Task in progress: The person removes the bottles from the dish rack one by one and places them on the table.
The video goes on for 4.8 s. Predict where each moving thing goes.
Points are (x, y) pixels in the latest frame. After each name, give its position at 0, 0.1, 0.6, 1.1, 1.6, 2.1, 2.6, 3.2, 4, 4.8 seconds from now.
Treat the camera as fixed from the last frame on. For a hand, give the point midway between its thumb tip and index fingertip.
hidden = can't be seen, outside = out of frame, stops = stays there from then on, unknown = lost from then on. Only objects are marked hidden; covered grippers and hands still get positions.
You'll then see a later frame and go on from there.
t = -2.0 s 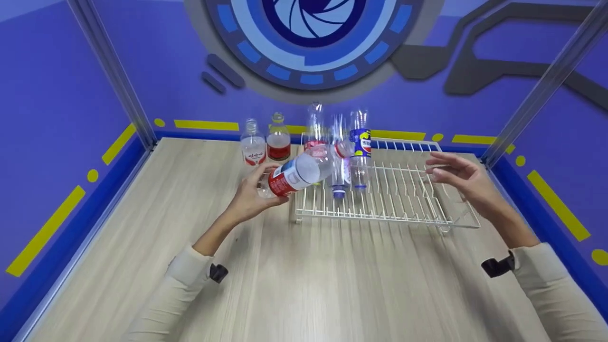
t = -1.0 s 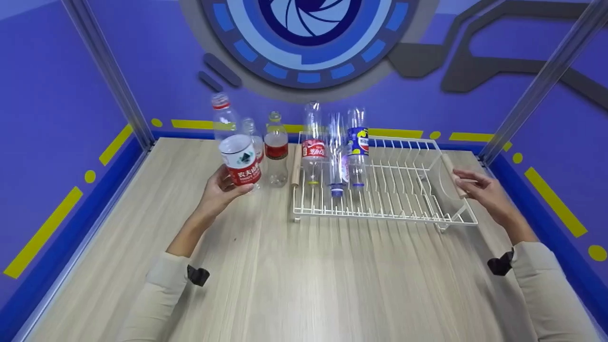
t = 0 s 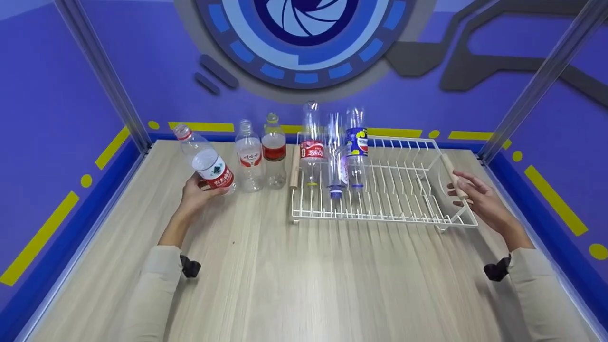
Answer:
clear Nongfu Spring bottle with red and white label: (207, 162) (210, 163) (216, 166) (223, 164) stops
left hand: (222, 181) (221, 184) (223, 188) (229, 184) (227, 184) (230, 199) (263, 202) (299, 191) stops
right hand: (458, 182) (458, 183) (457, 182) (458, 182) (458, 182) (458, 182) (458, 181) (458, 181) (455, 161) (382, 161)

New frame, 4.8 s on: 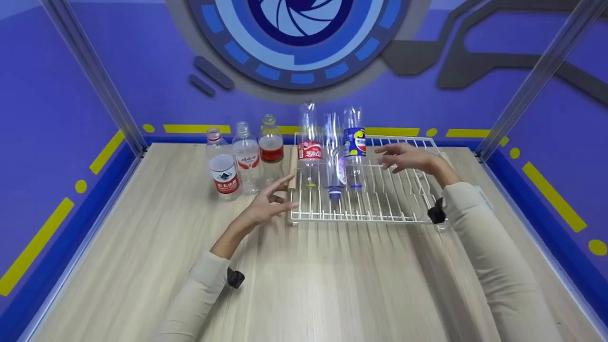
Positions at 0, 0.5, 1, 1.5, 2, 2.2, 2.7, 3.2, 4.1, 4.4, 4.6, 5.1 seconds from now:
clear Pepsi bottle with blue label: (354, 147) (354, 147) (354, 147) (359, 143) (373, 137) (380, 133) (384, 127) (358, 150) (340, 186) (338, 192) stops
right hand: (380, 160) (364, 165) (361, 163) (371, 156) (393, 149) (403, 144) (412, 139) (393, 158) (377, 186) (375, 191) stops

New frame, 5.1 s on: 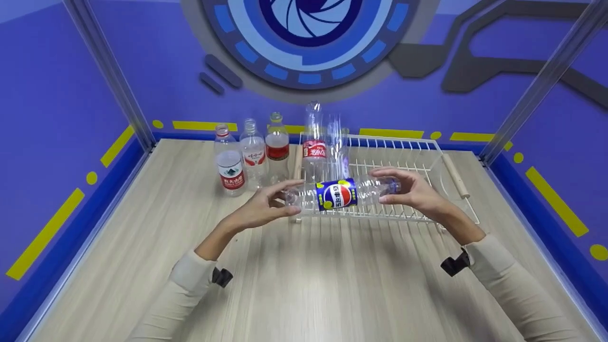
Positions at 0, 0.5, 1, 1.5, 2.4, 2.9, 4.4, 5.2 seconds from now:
clear Pepsi bottle with blue label: (341, 194) (342, 196) (317, 170) (278, 143) (225, 132) (185, 141) (200, 166) (202, 164)
left hand: (306, 199) (307, 204) (284, 189) (255, 179) (230, 173) (208, 176) (208, 188) (211, 187)
right hand: (379, 192) (383, 192) (408, 182) (449, 171) (462, 182) stops

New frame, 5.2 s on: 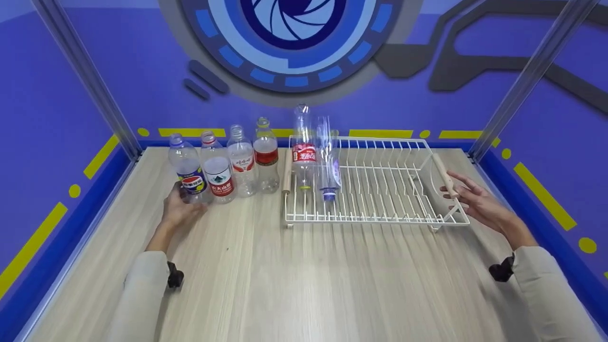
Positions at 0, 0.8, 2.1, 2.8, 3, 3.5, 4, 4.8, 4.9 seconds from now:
left hand: (200, 196) (190, 206) (293, 194) stops
right hand: (453, 184) (453, 184) (454, 184) (453, 184) (457, 177) (415, 160) (360, 165) (336, 178) (336, 178)

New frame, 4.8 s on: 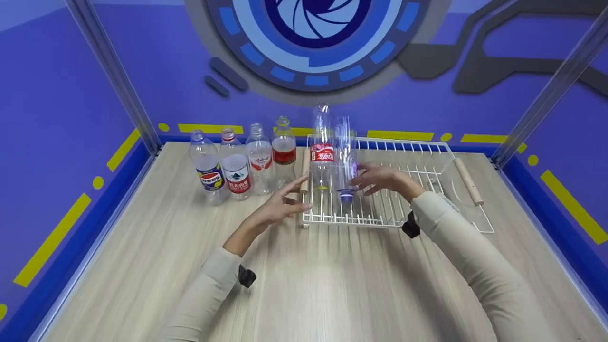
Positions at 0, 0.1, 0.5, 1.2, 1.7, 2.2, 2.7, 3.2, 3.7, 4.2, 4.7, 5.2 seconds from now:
clear Ganten bottle with purple neck: (346, 161) (346, 161) (345, 160) (355, 161) (365, 156) (380, 155) (386, 146) (365, 171) (365, 177) (362, 185) (360, 194) (358, 198)
left hand: (312, 194) (312, 194) (312, 194) (312, 194) (312, 194) (312, 194) (312, 193) (312, 193) (312, 196) (314, 196) (317, 199) (319, 208)
right hand: (354, 180) (354, 180) (349, 187) (363, 183) (385, 172) (402, 163) (416, 164) (404, 171) (402, 176) (400, 184) (398, 190) (398, 191)

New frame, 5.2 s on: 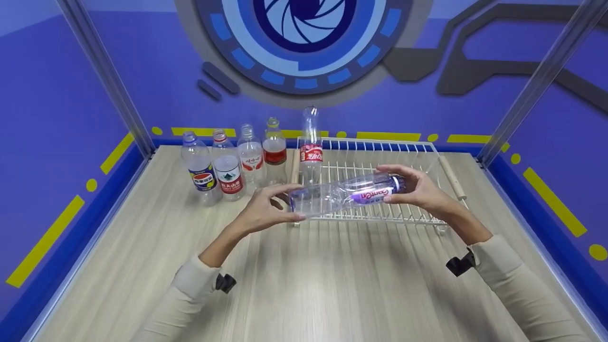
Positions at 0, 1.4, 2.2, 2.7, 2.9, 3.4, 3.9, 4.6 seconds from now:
clear Ganten bottle with purple neck: (344, 195) (286, 158) (195, 148) (154, 160) (152, 168) (161, 176) (169, 178) (174, 177)
left hand: (308, 205) (258, 185) (216, 181) (188, 184) (184, 188) (177, 197) (183, 200) (189, 200)
right hand: (383, 188) (443, 169) (456, 182) stops

